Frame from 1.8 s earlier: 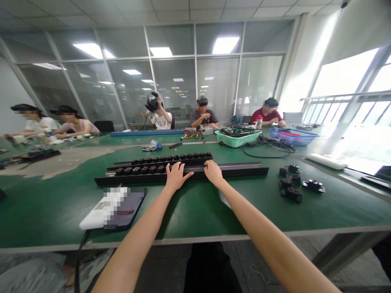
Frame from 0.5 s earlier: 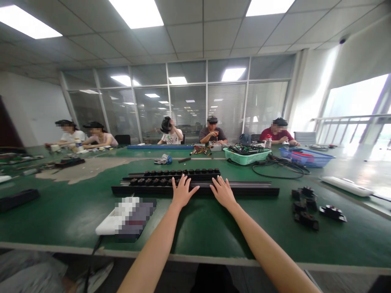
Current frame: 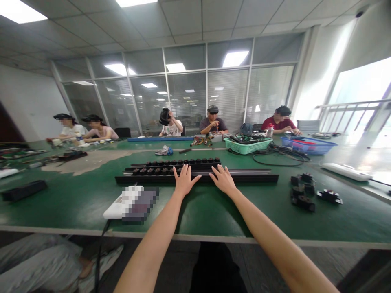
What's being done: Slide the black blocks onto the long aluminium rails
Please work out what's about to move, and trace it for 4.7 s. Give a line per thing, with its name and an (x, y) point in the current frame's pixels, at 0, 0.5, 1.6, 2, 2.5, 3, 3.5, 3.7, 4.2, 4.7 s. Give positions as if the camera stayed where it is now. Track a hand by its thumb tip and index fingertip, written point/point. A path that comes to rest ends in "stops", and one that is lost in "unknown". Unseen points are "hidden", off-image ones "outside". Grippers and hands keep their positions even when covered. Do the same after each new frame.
right hand: (211, 175)/(212, 167) (214, 173)/(215, 167) (216, 172)/(216, 166) (216, 171)/(216, 166) (216, 171)/(216, 166) (216, 170)/(216, 166) (218, 170)/(219, 166) stops

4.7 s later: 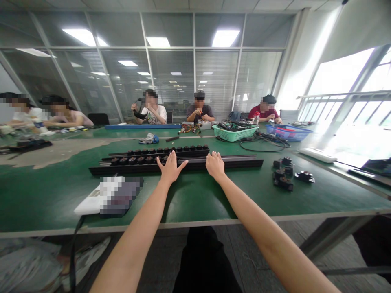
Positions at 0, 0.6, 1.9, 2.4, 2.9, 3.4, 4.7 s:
left hand: (185, 160)/(175, 150) (185, 162)/(180, 153) (185, 162)/(180, 156) stops
right hand: (208, 156)/(208, 155) (211, 158)/(209, 155) (217, 157)/(212, 158) (217, 157)/(213, 157) stops

